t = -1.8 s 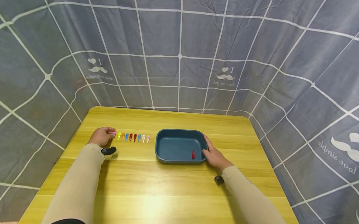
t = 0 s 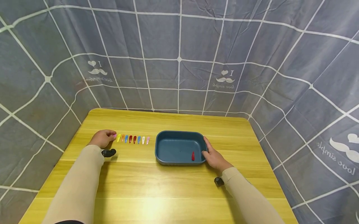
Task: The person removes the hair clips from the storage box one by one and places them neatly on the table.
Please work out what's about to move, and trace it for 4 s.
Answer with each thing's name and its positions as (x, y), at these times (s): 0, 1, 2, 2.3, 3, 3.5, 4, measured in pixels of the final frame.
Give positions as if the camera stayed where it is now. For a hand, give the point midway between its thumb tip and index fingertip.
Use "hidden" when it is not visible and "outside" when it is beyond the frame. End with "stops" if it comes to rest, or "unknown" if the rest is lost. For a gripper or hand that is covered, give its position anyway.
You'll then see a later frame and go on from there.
left hand: (113, 136) (151, 123) (182, 135) (187, 138) (191, 141) (196, 146) (198, 151)

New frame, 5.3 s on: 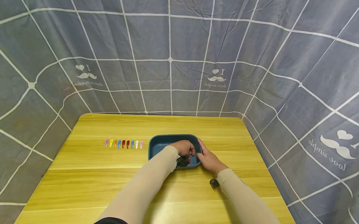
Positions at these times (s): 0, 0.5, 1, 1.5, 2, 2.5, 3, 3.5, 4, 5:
red hair clip: (189, 160) (189, 160) (189, 160) (191, 156) (189, 152) (189, 150) (187, 148) (184, 145) (181, 138) (162, 132)
left hand: (190, 158) (189, 158) (189, 158) (189, 156) (187, 152) (187, 149) (186, 147) (184, 145) (182, 140) (163, 134)

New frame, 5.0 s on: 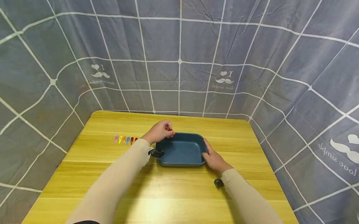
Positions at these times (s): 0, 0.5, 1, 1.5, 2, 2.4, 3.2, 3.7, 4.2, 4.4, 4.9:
red hair clip: (170, 130) (157, 126) (142, 125) (129, 124) (117, 125) (112, 131) (111, 135) stops
left hand: (171, 133) (156, 125) (140, 125) (127, 124) (116, 125) (110, 130) (108, 136) stops

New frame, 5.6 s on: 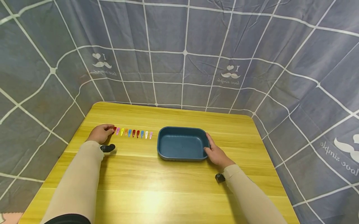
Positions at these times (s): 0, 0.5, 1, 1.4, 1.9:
left hand: (111, 128) (109, 126) (107, 125) (112, 123) (128, 127)
right hand: (204, 140) (204, 139) (204, 139) (207, 138) (215, 137)

